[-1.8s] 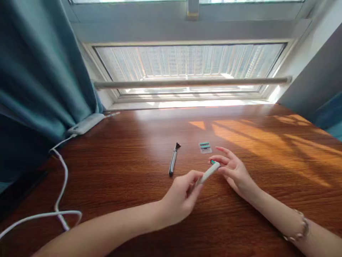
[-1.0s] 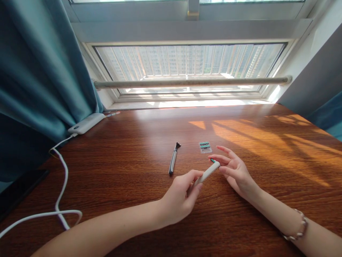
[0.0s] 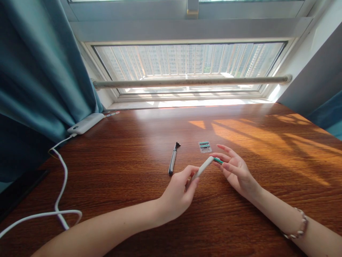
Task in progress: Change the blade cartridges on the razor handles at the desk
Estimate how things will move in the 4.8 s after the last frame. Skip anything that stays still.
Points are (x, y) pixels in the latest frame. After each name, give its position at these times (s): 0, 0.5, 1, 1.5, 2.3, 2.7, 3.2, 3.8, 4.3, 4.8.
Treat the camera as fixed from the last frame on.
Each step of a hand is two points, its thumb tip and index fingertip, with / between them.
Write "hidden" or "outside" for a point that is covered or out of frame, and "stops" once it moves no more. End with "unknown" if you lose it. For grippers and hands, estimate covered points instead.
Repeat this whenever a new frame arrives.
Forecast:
right hand: (223, 163)/(220, 146) (221, 168)/(219, 146) stops

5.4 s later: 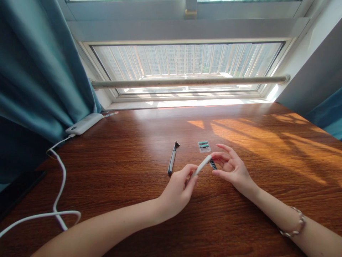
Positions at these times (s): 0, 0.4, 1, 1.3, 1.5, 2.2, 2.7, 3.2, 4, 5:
white toothbrush: (198, 170) (197, 169) (199, 176) (199, 174) (202, 178) (195, 193) stops
clear plastic cartridge case: (204, 146) (204, 146) (204, 146) (204, 146) (204, 146) (204, 146) (202, 149) (209, 159) (210, 165) (209, 161)
green and black blade cartridge: (213, 165) (214, 161) (218, 155) (218, 157) (218, 158) (225, 150) (224, 153) (223, 157) (217, 166) (215, 160)
green and black blade cartridge: (203, 143) (203, 143) (203, 143) (203, 143) (203, 143) (203, 143) (200, 145) (204, 159) (205, 163) (203, 161)
left hand: (199, 179)/(202, 173) (198, 176)/(201, 172) (196, 180)/(200, 180) (197, 179)/(197, 177) (202, 182)/(200, 178) (202, 160)/(202, 152) (198, 150)/(211, 145) (211, 169)/(209, 155) (211, 176)/(211, 158) (210, 173)/(208, 155)
right hand: (215, 173)/(219, 146) (218, 167)/(221, 145) (219, 163)/(224, 141) (217, 165)/(225, 141) (219, 166)/(225, 142) (232, 148)/(226, 144) (227, 150)/(222, 146) (221, 166)/(217, 149) (217, 177)/(208, 156) (218, 171)/(216, 160)

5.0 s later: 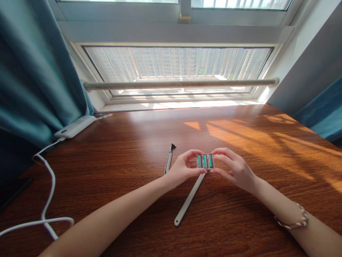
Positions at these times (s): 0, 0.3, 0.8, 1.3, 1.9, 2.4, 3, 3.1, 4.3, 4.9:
white toothbrush: (192, 194) (192, 194) (192, 194) (192, 194) (192, 194) (192, 194) (192, 194) (192, 194) (198, 189) (240, 150)
clear plastic cartridge case: (205, 161) (205, 162) (207, 166) (210, 182) (210, 185) (207, 170) (209, 172) (209, 171) (215, 143) (215, 143)
green and black blade cartridge: (211, 161) (211, 161) (213, 167) (213, 187) (212, 190) (211, 173) (212, 176) (211, 174) (215, 146) (215, 146)
green and black blade cartridge: (199, 161) (199, 161) (201, 164) (207, 177) (208, 176) (214, 159) stops
left hand: (206, 173)/(204, 156) (206, 173)/(204, 156) (207, 175)/(209, 157) (206, 183)/(213, 160) (208, 186)/(214, 163) (206, 174)/(208, 160) (206, 172)/(209, 157) (206, 168)/(208, 156) (201, 175)/(199, 179) (205, 173)/(209, 172)
right hand: (214, 171)/(212, 161) (215, 170)/(213, 159) (217, 173)/(213, 159) (213, 173)/(206, 174) (212, 177)/(209, 177) (217, 160)/(215, 162) (213, 181)/(206, 156) (212, 178)/(207, 153) (211, 181)/(213, 174) (237, 155)/(232, 150)

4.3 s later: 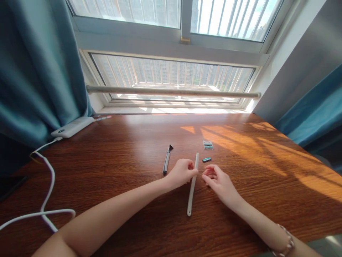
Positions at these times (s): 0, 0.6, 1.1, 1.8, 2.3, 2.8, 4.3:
white toothbrush: (193, 183) (230, 150) (237, 157) (221, 161) (209, 164) stops
green and black blade cartridge: (207, 160) (207, 160) (210, 159) (195, 159) (190, 159) (193, 162) (195, 163)
left hand: (196, 171)/(195, 175) (199, 169)/(202, 168) (209, 165)/(218, 158) (193, 156)/(198, 158) (187, 155)/(193, 160) (190, 159)/(195, 160) (195, 164)/(196, 156)
right hand: (204, 175)/(206, 170) (226, 153)/(222, 150) (228, 156)/(225, 155) (221, 168)/(212, 160) (214, 172)/(205, 163) (215, 171)/(206, 165) (216, 171)/(208, 163)

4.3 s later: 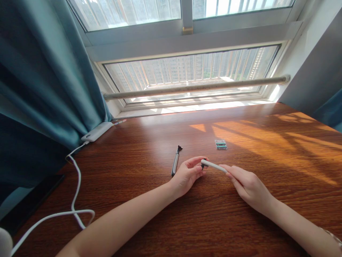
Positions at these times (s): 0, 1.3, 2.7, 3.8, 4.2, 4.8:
left hand: (203, 168)/(205, 159) (203, 167)/(203, 158) (207, 174)/(204, 159) stops

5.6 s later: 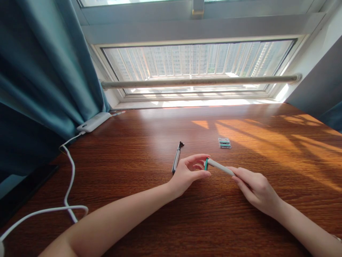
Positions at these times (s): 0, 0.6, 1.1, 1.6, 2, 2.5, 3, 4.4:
white toothbrush: (227, 170) (226, 170) (225, 171) (225, 173) (227, 168) (225, 175) (229, 168) (232, 165)

